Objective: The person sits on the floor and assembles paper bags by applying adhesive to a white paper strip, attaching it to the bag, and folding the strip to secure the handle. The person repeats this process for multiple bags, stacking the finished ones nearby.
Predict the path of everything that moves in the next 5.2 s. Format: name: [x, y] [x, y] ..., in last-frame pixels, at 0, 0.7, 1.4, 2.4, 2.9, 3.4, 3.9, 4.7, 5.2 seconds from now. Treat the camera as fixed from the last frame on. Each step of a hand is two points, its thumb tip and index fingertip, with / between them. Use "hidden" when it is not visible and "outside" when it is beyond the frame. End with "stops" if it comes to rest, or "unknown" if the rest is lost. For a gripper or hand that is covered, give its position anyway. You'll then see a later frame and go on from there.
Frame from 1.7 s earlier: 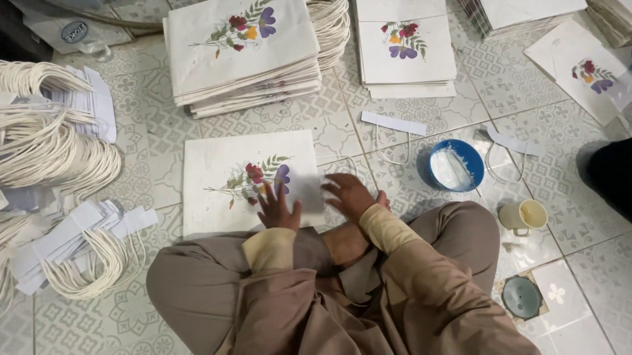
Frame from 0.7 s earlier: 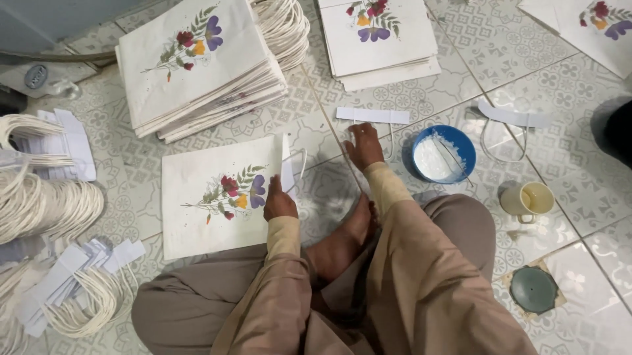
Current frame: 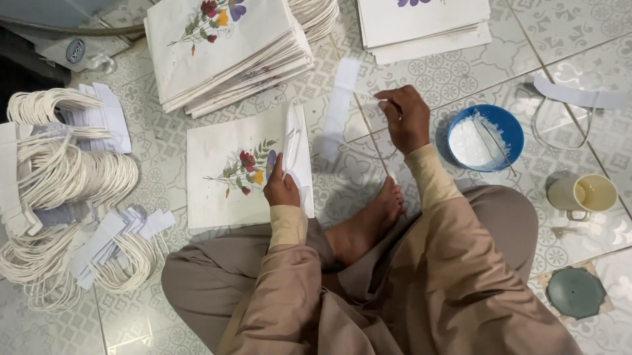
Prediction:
cord handle with paper strip: [295, 148] [294, 154] [305, 155] [312, 157] [315, 159] [314, 158] [313, 156] [315, 154] [328, 165]
cord handle with paper strip: [354, 110] [336, 143] [327, 164] [332, 167] stops
left hand: [283, 177]/[280, 156] [284, 176]/[282, 156] [294, 179]/[292, 160] [300, 180]/[299, 161] [300, 181]/[299, 162] [299, 181]/[299, 162] [300, 179]/[298, 160] [299, 178]/[299, 159] [309, 181]/[305, 161]
right hand: [383, 100]/[377, 95] [358, 125]/[356, 122] [340, 145]/[335, 143] [335, 147]/[331, 149] [335, 147]/[332, 150] [336, 147]/[333, 149] [320, 167]/[319, 166] [324, 187]/[322, 187] [325, 189]/[316, 187]

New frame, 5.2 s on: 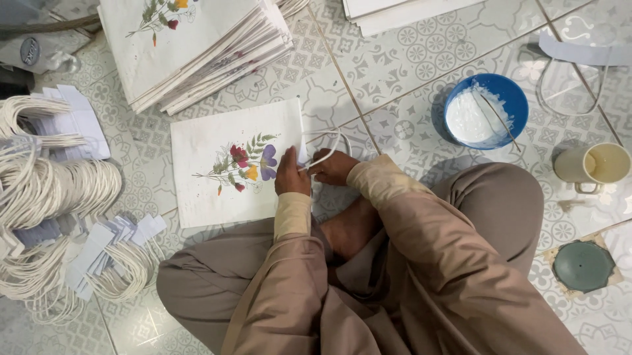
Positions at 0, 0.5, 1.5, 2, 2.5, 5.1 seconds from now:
floral paper bag: [238, 165] [243, 166] [242, 164] [243, 163] [243, 164] [253, 169]
cord handle with paper strip: [319, 150] [326, 151] [325, 151] [322, 151] [319, 155] [321, 172]
cord handle with paper strip: [325, 155] [327, 156] [325, 155] [322, 154] [319, 159] [324, 175]
left hand: [300, 169]/[294, 148] [329, 179]/[299, 151] [311, 160]/[305, 137] [316, 159]/[304, 137] [319, 159]/[302, 141] [317, 203]/[325, 186]
right hand: [317, 177]/[308, 176] [359, 135]/[356, 134] [353, 142]/[351, 140] [347, 142]/[346, 130] [340, 138]/[344, 130] [279, 172]/[274, 146]

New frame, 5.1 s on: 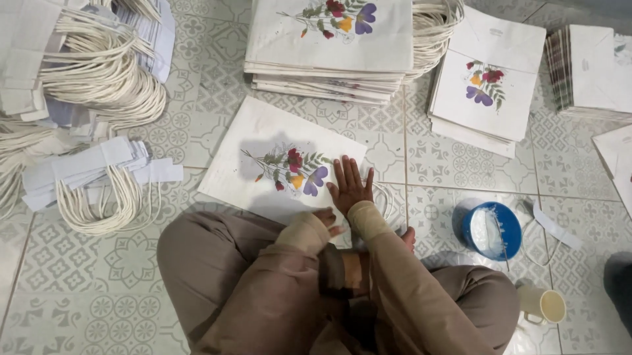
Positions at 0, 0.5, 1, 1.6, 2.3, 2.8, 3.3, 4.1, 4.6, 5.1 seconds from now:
floral paper bag: [283, 167] [296, 168] [326, 152] outside [343, 21] stops
floral paper bag: [488, 77] [488, 77] [488, 77] [488, 77] [488, 77] [519, 70] [518, 70] [492, 115] [325, 177] [327, 172]
cord handle with paper strip: [382, 202] [382, 202] [411, 198] outside hidden hidden hidden hidden hidden hidden
cord handle with paper strip: [382, 206] [382, 206] [410, 202] outside hidden hidden hidden hidden hidden hidden
left hand: [318, 227]/[332, 216] [236, 158]/[220, 153] [249, 167]/[250, 162] [261, 5]/outside [395, 46]/[407, 28] [443, 126]/[443, 117] [456, 111]/[451, 105] [428, 243]/[432, 223] [319, 207]/[315, 188] [296, 192]/[285, 171]
right hand: [329, 183]/[336, 159] [339, 185]/[342, 164] [359, 219]/[374, 209] [446, 45]/[463, 34] [457, 128]/[467, 123] [515, 140]/[542, 143] [531, 141]/[540, 144] outside [382, 186]/[387, 167] [344, 203]/[351, 178]

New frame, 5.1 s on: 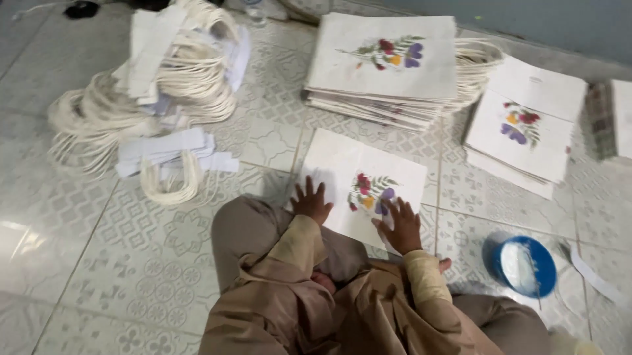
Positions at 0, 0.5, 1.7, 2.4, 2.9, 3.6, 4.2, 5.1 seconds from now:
cord handle with paper strip: [166, 156] [176, 161] [279, 132] [398, 213] [383, 196] [388, 199] [396, 210] [421, 219]
cord handle with paper strip: hidden [177, 164] [281, 135] [419, 221] stops
thin glue brush: [562, 283] [562, 283] [562, 283] [562, 283] [558, 273] [537, 277] [470, 229] [427, 212]
left hand: [330, 205]/[322, 185] [159, 187]/[149, 179] [253, 147]/[252, 146] [382, 213]/[380, 212] [397, 208]/[393, 203] [409, 217]/[410, 211] [424, 234]/[428, 214] [436, 242]/[436, 224]
right hand: [375, 221]/[383, 199] [195, 183]/[200, 167] [288, 170]/[297, 155] [479, 254]/[482, 248] [554, 286]/[550, 282] [541, 292]/[536, 290] [479, 258]/[474, 243] [440, 242]/[433, 230]

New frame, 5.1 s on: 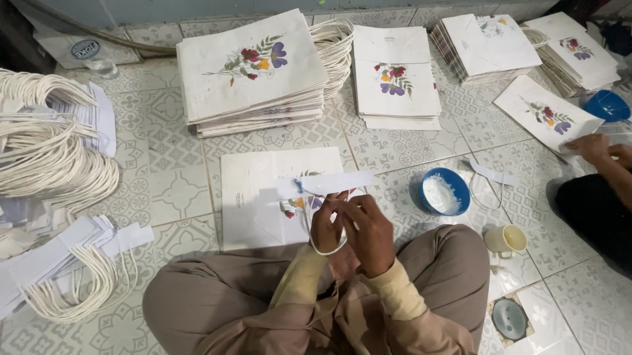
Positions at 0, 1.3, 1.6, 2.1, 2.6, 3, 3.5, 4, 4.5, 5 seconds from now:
cord handle with paper strip: [326, 197] [318, 197] [310, 192] [309, 191] [311, 191] [317, 194] [315, 196] [316, 197] [318, 196] [322, 196]
thin glue brush: [318, 193] [338, 187] [436, 184] [447, 197] [450, 186] [375, 184] [384, 184] [368, 185] [384, 179] [384, 181]
left hand: [347, 211]/[340, 195] [337, 202]/[339, 187] [336, 203]/[331, 180] [336, 199]/[331, 187] [340, 200]/[338, 190] [344, 206]/[340, 193] [343, 205]/[342, 197] [344, 206]/[341, 200] [345, 207]/[342, 196] [349, 207]/[346, 195]
right hand: [345, 212]/[336, 204] [363, 205]/[355, 196] [435, 195]/[431, 188] [460, 208]/[454, 205] [455, 209]/[453, 200] [394, 205]/[386, 195] [411, 204]/[400, 196] [387, 209]/[376, 199] [402, 203]/[392, 194] [398, 207]/[388, 199]

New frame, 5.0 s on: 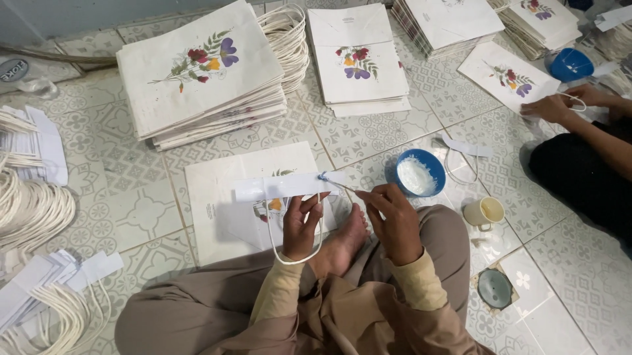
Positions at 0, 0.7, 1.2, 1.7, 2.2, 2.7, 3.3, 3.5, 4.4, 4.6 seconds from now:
cord handle with paper strip: [291, 200] [288, 202] [282, 206] [187, 232] [228, 220] [242, 222] [257, 233] [257, 236] stops
cord handle with paper strip: [310, 197] [310, 197] [310, 197] [295, 201] [244, 207] [239, 221] [254, 231] [255, 234] stops
thin glue brush: [342, 184] [347, 191] [416, 178] [407, 186] stops
left hand: [321, 207]/[317, 194] [316, 207]/[316, 196] [306, 208]/[307, 201] [223, 224]/[214, 217] [259, 213]/[254, 210] [278, 223]/[275, 216] [270, 221]/[270, 222] [272, 219]/[273, 217] [281, 225]/[278, 218] [281, 225]/[276, 214]
right hand: [369, 201]/[357, 195] [379, 205]/[366, 201] [431, 189]/[428, 180] [274, 213]/[283, 201] [243, 237]/[246, 215] [261, 199]/[264, 190] [288, 220]/[297, 221] [288, 224]/[299, 225] [296, 231]/[309, 233] [296, 232]/[307, 235]

